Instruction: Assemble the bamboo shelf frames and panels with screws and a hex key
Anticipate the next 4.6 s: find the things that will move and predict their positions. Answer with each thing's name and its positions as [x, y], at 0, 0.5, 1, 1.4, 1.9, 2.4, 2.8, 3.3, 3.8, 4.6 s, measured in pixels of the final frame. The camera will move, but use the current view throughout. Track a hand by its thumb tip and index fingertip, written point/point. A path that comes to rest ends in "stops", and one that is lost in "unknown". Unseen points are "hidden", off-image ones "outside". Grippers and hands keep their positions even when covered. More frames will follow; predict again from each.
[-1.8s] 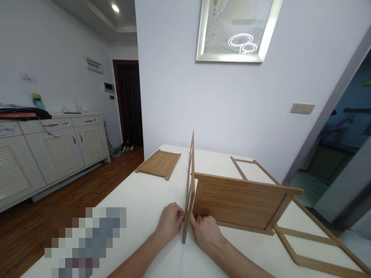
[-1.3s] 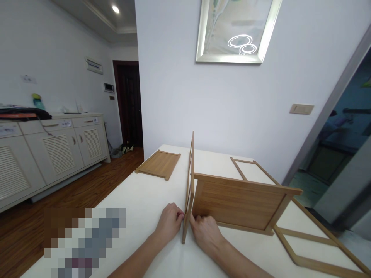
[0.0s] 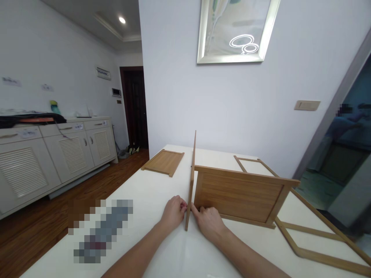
silver hex key: hidden hidden outside outside outside outside outside outside outside [184, 204]
left hand: [183, 206]/[186, 208] [184, 205]/[186, 208] [184, 205]/[186, 207] [183, 206]/[186, 207] [182, 207]/[186, 207] [184, 205]/[186, 208] [181, 204]/[185, 205] [176, 194]/[176, 190] [227, 273]/outside [180, 207]/[183, 206]

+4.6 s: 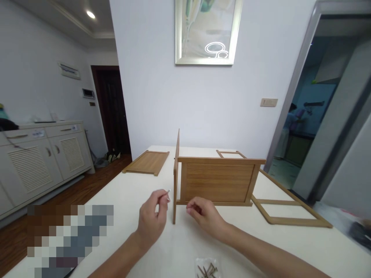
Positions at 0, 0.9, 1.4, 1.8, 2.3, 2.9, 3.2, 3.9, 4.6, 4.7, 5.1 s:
bamboo shelf panel: [219, 181] [219, 181] [219, 181] [219, 181] [216, 179] [212, 178] [213, 178] stops
silver hex key: [168, 193] [166, 203] [167, 199] [166, 200] [165, 198] [166, 200] [161, 198] [167, 199] stops
left hand: [165, 198]/[168, 196] [160, 202]/[165, 204] [165, 202]/[166, 203] [168, 205]/[167, 204] [168, 205]/[167, 204] [167, 206]/[167, 205] [158, 199]/[160, 201] [161, 198]/[164, 200] [163, 197]/[164, 198] [164, 196]/[164, 199] [166, 195]/[164, 200]
right hand: [187, 208]/[188, 212] [187, 205]/[180, 200] [185, 205]/[181, 202] [186, 204]/[181, 201] [179, 208]/[179, 210] [179, 218]/[170, 207] [179, 217]/[174, 205] stops

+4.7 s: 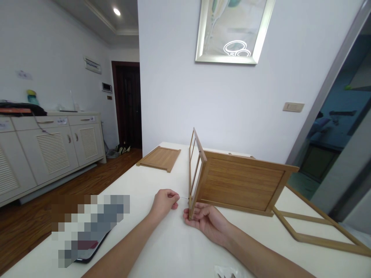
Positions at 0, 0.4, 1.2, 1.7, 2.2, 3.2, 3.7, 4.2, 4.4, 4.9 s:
left hand: [180, 195]/[179, 197] [182, 193]/[179, 198] [181, 194]/[178, 195] [180, 195]/[179, 196] [182, 194]/[178, 192] stops

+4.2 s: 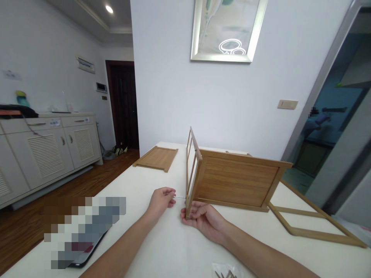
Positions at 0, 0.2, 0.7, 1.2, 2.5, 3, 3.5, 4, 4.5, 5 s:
left hand: [178, 191]/[175, 192] [177, 190]/[175, 192] [175, 189]/[175, 191] [177, 192]/[175, 194] [176, 200]/[174, 193] [177, 201]/[175, 195] [177, 201]/[175, 196] [174, 201]/[175, 197] [170, 200]/[175, 198] [173, 197]/[175, 197]

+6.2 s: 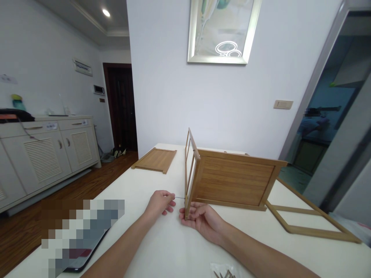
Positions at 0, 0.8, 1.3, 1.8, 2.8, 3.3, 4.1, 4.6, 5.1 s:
left hand: [176, 193]/[174, 199] [176, 195]/[173, 190] [177, 193]/[175, 194] [177, 195]/[174, 194] [173, 196]/[174, 195] [175, 194]/[174, 196] [177, 188]/[174, 200] stops

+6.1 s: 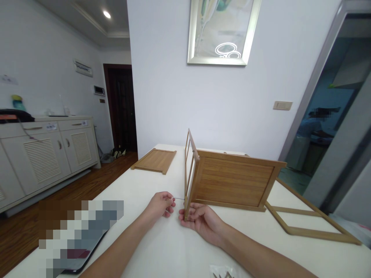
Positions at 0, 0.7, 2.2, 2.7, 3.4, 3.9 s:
silver hex key: [179, 198] [177, 198] [177, 199] [178, 199] [177, 191] [182, 196]
left hand: [178, 198]/[174, 200] [170, 200]/[174, 200] [169, 200]/[174, 200] [169, 200]/[174, 199] [172, 193]/[175, 197] [186, 197]/[184, 201]
right hand: [194, 220]/[188, 205] [194, 220]/[188, 205] [194, 220]/[188, 207] [194, 220]/[187, 207] [182, 224]/[185, 208] [181, 224]/[182, 219]

